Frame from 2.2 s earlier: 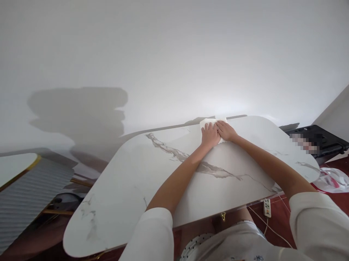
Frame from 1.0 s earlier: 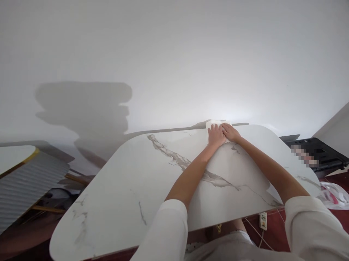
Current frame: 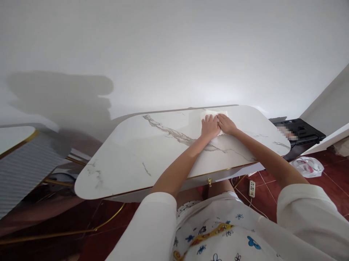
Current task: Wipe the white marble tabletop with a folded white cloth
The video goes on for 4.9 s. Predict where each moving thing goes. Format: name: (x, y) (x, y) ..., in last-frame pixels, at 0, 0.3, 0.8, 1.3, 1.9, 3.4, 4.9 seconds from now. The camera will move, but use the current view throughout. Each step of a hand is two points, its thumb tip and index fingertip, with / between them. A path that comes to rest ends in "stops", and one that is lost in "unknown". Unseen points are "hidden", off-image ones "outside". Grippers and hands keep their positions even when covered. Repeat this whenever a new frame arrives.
folded white cloth: (215, 121) (217, 129) (221, 147) (233, 146) (223, 123) (223, 112) (240, 147)
left hand: (217, 123)/(217, 117) (219, 131)/(219, 124) (225, 151)/(224, 139) (237, 148)/(236, 137) (226, 125)/(225, 119) (228, 114)/(226, 109) (248, 153)/(243, 140)
right hand: (217, 120)/(214, 116) (219, 128)/(216, 122) (226, 147)/(222, 137) (238, 145)/(233, 135) (226, 123)/(223, 118) (227, 113)/(224, 110) (246, 149)/(240, 138)

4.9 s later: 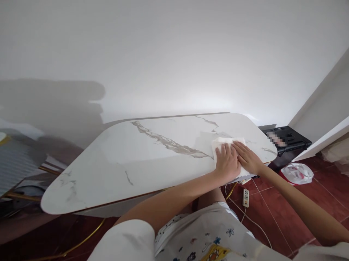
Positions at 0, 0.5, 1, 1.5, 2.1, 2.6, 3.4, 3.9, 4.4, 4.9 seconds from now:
folded white cloth: (230, 154) (225, 132) (218, 121) (217, 116) (224, 121) (227, 129) (235, 150) (244, 144) (235, 129) (225, 120)
left hand: (237, 159)/(232, 147) (231, 134)/(228, 129) (222, 122)/(221, 119) (223, 117)/(221, 114) (230, 121)/(228, 118) (234, 130)/(231, 126) (245, 156)/(239, 144) (254, 149)/(249, 138) (241, 131)/(238, 125) (232, 121)/(230, 117)
right hand: (236, 156)/(229, 145) (230, 132)/(226, 126) (223, 121)/(221, 118) (223, 115)/(221, 113) (230, 121)/(227, 117) (233, 128)/(229, 124) (242, 150)/(235, 142) (251, 143)/(244, 136) (240, 127)/(235, 123) (231, 119)/(228, 116)

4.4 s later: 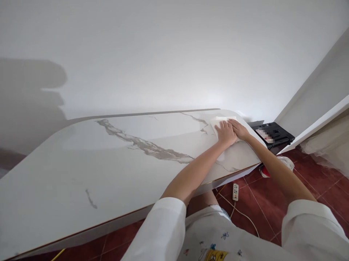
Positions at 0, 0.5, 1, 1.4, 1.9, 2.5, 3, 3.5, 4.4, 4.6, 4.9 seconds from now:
folded white cloth: (226, 128) (215, 118) (214, 114) (216, 113) (222, 120) (230, 134) (238, 147) (246, 141) (223, 118) (222, 117) (222, 115)
left hand: (233, 130)/(230, 124) (223, 120)/(220, 115) (221, 114)/(219, 110) (224, 114)/(221, 110) (230, 121)/(227, 117) (239, 137)/(235, 130) (250, 151)/(244, 140) (256, 142)/(250, 133) (229, 118)/(228, 115) (228, 116)/(226, 113) (229, 115)/(226, 111)
right hand: (231, 126)/(226, 121) (222, 117)/(218, 113) (220, 112)/(216, 109) (222, 112)/(218, 109) (229, 119)/(224, 115) (237, 133)/(231, 127) (246, 148)/(238, 140) (252, 139)/(244, 133) (229, 116)/(224, 112) (227, 114)/(223, 111) (227, 113)/(224, 110)

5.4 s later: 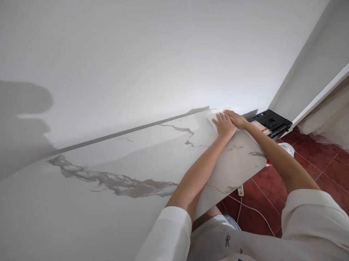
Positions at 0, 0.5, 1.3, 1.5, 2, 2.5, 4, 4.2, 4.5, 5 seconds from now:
folded white cloth: (222, 120) (238, 133) (214, 170) (187, 184) outside outside (45, 182) (19, 212) outside outside
left hand: (230, 122)/(226, 114) (250, 136)/(243, 126) (229, 180)/(225, 163) (193, 200)/(193, 179) outside/(40, 258) outside (40, 192)/(52, 173) (15, 224)/(30, 198) outside outside
right hand: (228, 116)/(223, 113) (247, 132)/(239, 126) (226, 166)/(218, 154) (195, 183)/(192, 166) outside/(39, 244) outside (46, 183)/(53, 167) (20, 213)/(33, 190) outside outside

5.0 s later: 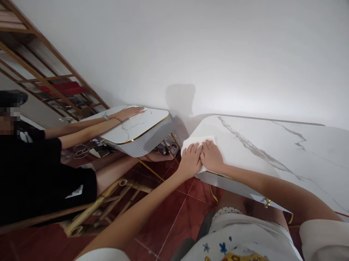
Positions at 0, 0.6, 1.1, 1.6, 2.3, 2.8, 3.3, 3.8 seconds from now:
folded white cloth: (199, 151) (216, 135) (216, 121) (224, 117) (226, 128) (217, 143) (223, 153) (229, 135)
left hand: (201, 157)/(203, 146) (219, 140)/(219, 132) (219, 125)/(220, 120) (225, 119)/(226, 115) (225, 132)/(229, 126) (215, 148)/(220, 139) (222, 155)/(224, 145) (228, 136)/(232, 131)
right hand: (203, 152)/(203, 143) (220, 137)/(218, 130) (219, 122)/(218, 118) (226, 117)/(226, 113) (227, 130)/(229, 125) (217, 144)/(220, 137) (226, 155)/(227, 145) (232, 135)/(231, 130)

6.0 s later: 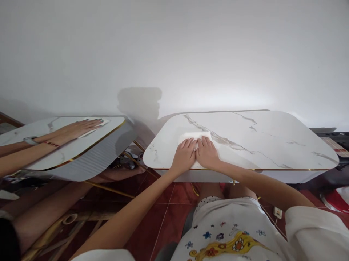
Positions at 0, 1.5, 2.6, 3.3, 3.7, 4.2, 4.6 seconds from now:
folded white cloth: (196, 147) (212, 116) (220, 117) (218, 141) (226, 149) (228, 128) (223, 119)
left hand: (194, 149)/(198, 141) (213, 117)/(215, 113) (220, 118)/(223, 114) (219, 144)/(222, 135) (228, 152)/(231, 141) (229, 129)/(232, 125) (225, 120)/(227, 116)
right hand: (198, 148)/(199, 139) (215, 117)/(214, 112) (223, 118)/(222, 114) (223, 142)/(222, 134) (231, 150)/(228, 140) (232, 128)/(230, 123) (227, 120)/(225, 115)

